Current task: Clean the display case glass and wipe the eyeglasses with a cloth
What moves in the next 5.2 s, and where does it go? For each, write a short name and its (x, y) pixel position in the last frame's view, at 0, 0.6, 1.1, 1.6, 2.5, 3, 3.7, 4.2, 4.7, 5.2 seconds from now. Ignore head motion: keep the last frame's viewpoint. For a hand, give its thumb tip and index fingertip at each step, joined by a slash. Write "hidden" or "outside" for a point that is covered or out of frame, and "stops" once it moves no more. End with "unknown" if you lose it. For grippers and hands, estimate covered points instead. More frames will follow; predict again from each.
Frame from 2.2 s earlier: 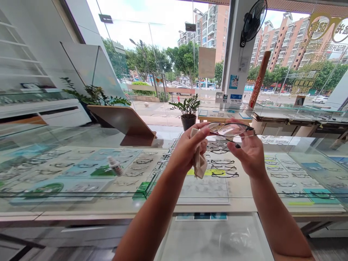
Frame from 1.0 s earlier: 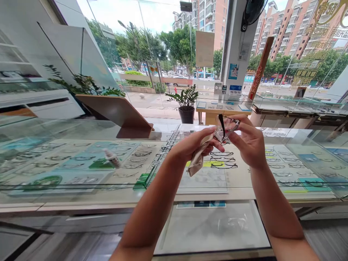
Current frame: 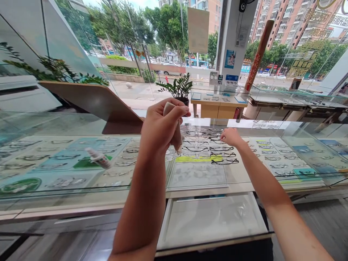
black-framed eyeglasses: hidden hidden hidden hidden (214, 124) (219, 123) (221, 125) (222, 125) (229, 119) (227, 122)
beige cleaning cloth: (176, 131) (178, 130) (177, 133) (176, 136) (191, 149) (194, 146) (190, 123) (178, 115) (206, 136) (202, 131)
left hand: (187, 109)/(183, 112) (190, 108)/(187, 113) (192, 111)/(190, 117) (195, 113)/(192, 120) (212, 125)/(204, 128) (218, 124)/(207, 128) (204, 118)/(204, 120) (188, 107)/(191, 103) (216, 126)/(223, 120) (218, 123)/(219, 121)
right hand: (222, 138)/(221, 141) (222, 134)/(218, 135) (214, 134)/(218, 136) unknown

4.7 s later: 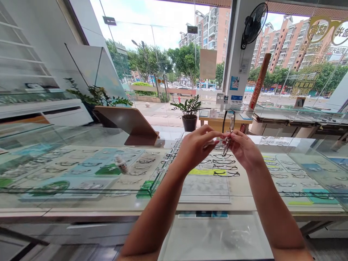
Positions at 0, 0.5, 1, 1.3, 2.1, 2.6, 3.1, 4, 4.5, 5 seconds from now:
black-framed eyeglasses: (228, 133) (227, 136) (248, 125) (248, 125) (247, 124) (245, 126) (243, 127) (230, 135) (219, 139) (214, 143)
beige cleaning cloth: (207, 146) (205, 142) (203, 139) (201, 143) (179, 178) stops
small white spray bottle: (122, 165) (122, 165) (122, 165) (122, 165) (122, 165) (121, 164) (127, 150) (195, 126) (191, 131) (181, 128)
left hand: (218, 140)/(224, 134) (219, 137)/(220, 135) (215, 136)/(213, 136) (210, 143)/(211, 137) (177, 165)/(178, 161) (133, 164)/(116, 158) (139, 151)/(135, 152) (212, 134)/(201, 133) (186, 115)/(195, 142) (202, 123)/(200, 147)
right hand: (230, 133)/(230, 136) (229, 134)/(228, 136) (247, 126)/(246, 125) (251, 124)/(248, 125) (246, 123)/(245, 125) (245, 123)/(244, 125) (245, 124)/(242, 126) (230, 132)/(229, 134) (219, 137)/(219, 140) (214, 141)/(214, 145)

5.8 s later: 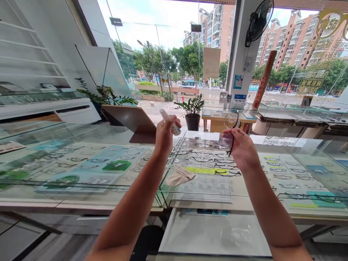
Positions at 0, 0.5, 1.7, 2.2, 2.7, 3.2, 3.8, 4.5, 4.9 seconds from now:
beige cleaning cloth: (180, 176) (180, 176) (180, 176) (186, 177) (186, 174) (218, 154) (217, 151) (221, 157) (220, 151)
small white spray bottle: (171, 123) (135, 151) hidden (138, 158) stops
left hand: (174, 116)/(176, 125) (144, 152)/(141, 153) unknown

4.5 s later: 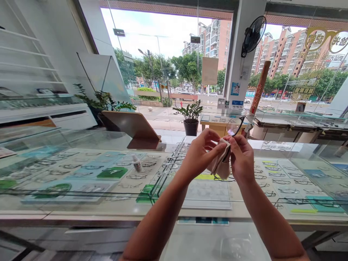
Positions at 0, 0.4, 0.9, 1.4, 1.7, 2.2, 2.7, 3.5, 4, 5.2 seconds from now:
beige cleaning cloth: (222, 161) (220, 155) (224, 157) (224, 159) (225, 157) (226, 155) (225, 158) (224, 150) (223, 152) (224, 147)
left hand: (228, 145)/(219, 142) (227, 147)/(224, 150) (231, 150)/(227, 156) (237, 160)/(228, 158) (239, 157)/(230, 157) (237, 147)/(234, 151) (239, 152)/(232, 148) (235, 145)/(233, 140) (227, 136)/(222, 149) (233, 146)/(227, 147)

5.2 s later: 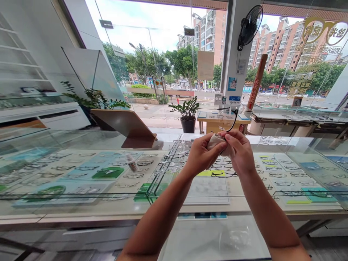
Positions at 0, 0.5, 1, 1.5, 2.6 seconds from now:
beige cleaning cloth: (219, 144) (219, 150) (222, 150) (220, 149) (220, 156)
left hand: (229, 142)/(223, 143) (226, 138)/(218, 150) (231, 154)/(228, 149) (227, 139)/(222, 147) (227, 147)/(225, 153)

